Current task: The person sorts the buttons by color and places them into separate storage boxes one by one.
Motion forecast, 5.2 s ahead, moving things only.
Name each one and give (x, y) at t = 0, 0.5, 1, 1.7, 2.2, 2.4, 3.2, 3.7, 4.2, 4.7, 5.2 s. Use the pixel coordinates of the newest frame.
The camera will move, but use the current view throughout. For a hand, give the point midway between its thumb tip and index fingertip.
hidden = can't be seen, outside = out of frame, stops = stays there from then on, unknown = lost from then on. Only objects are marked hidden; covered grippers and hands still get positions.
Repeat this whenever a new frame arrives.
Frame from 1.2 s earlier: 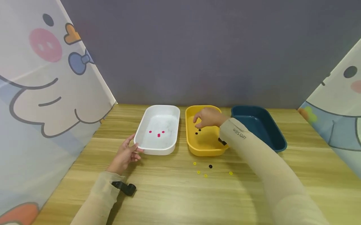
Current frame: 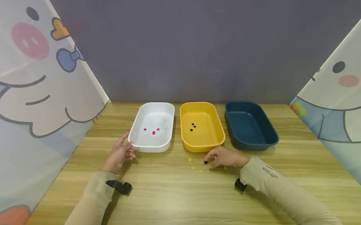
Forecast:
small black button: (205, 162) (205, 162) (205, 161) (205, 161) (205, 163) (206, 164) (207, 152) (207, 137) (202, 126) (198, 119) (197, 114)
right hand: (208, 168) (206, 167) (205, 166) (206, 166) (206, 167) (206, 168) (207, 156) (208, 141) (203, 129) (199, 122) (198, 117)

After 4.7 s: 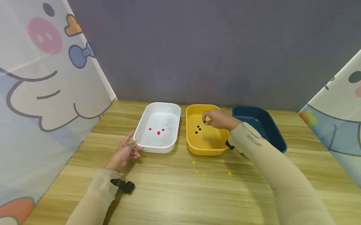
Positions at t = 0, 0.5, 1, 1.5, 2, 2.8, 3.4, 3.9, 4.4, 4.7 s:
small black button: (205, 122) (204, 117) (205, 113) (204, 116) (202, 121) (202, 127) stops
right hand: (205, 125) (204, 119) (206, 115) (205, 118) (202, 123) (203, 129) (202, 120) (199, 128) (201, 160) (203, 173)

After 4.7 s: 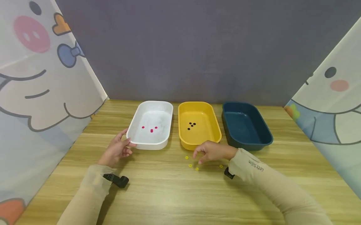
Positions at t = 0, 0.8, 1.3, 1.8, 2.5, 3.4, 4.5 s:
small yellow button: (197, 169) (197, 169) (197, 169) (197, 169) (198, 169) (198, 167) (201, 152)
right hand: (196, 165) (198, 176) (199, 176) (197, 175) (198, 176) (198, 173) (201, 157)

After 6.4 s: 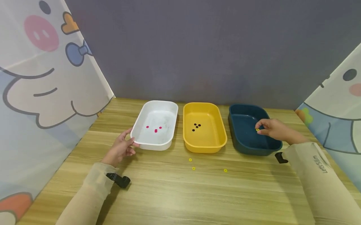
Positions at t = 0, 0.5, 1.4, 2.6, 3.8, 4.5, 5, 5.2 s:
small yellow button: (258, 130) (257, 129) (251, 114) (244, 121) (237, 125) stops
right hand: (259, 132) (258, 131) (253, 114) (245, 121) (238, 117) (232, 148) (230, 167) (229, 172)

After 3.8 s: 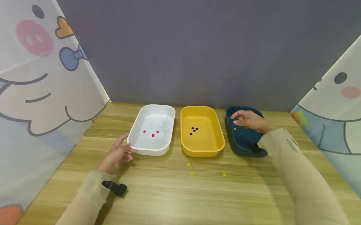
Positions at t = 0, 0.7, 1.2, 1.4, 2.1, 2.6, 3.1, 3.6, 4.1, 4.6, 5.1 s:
right hand: (235, 121) (230, 153) (228, 172) (228, 176) (227, 178) (227, 180) (225, 179) (226, 179) (224, 178) (227, 177) (228, 176)

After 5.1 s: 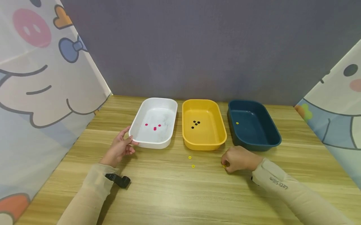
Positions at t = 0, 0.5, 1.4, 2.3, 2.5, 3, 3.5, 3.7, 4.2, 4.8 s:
small yellow button: (224, 166) (225, 160) (243, 137) (248, 122) (248, 119) (247, 111) (245, 112) (241, 116) (238, 121) (235, 123)
right hand: (230, 171) (232, 163) (245, 140) (251, 125) (251, 122) (251, 114) (247, 116) (245, 118) (240, 124) (238, 117)

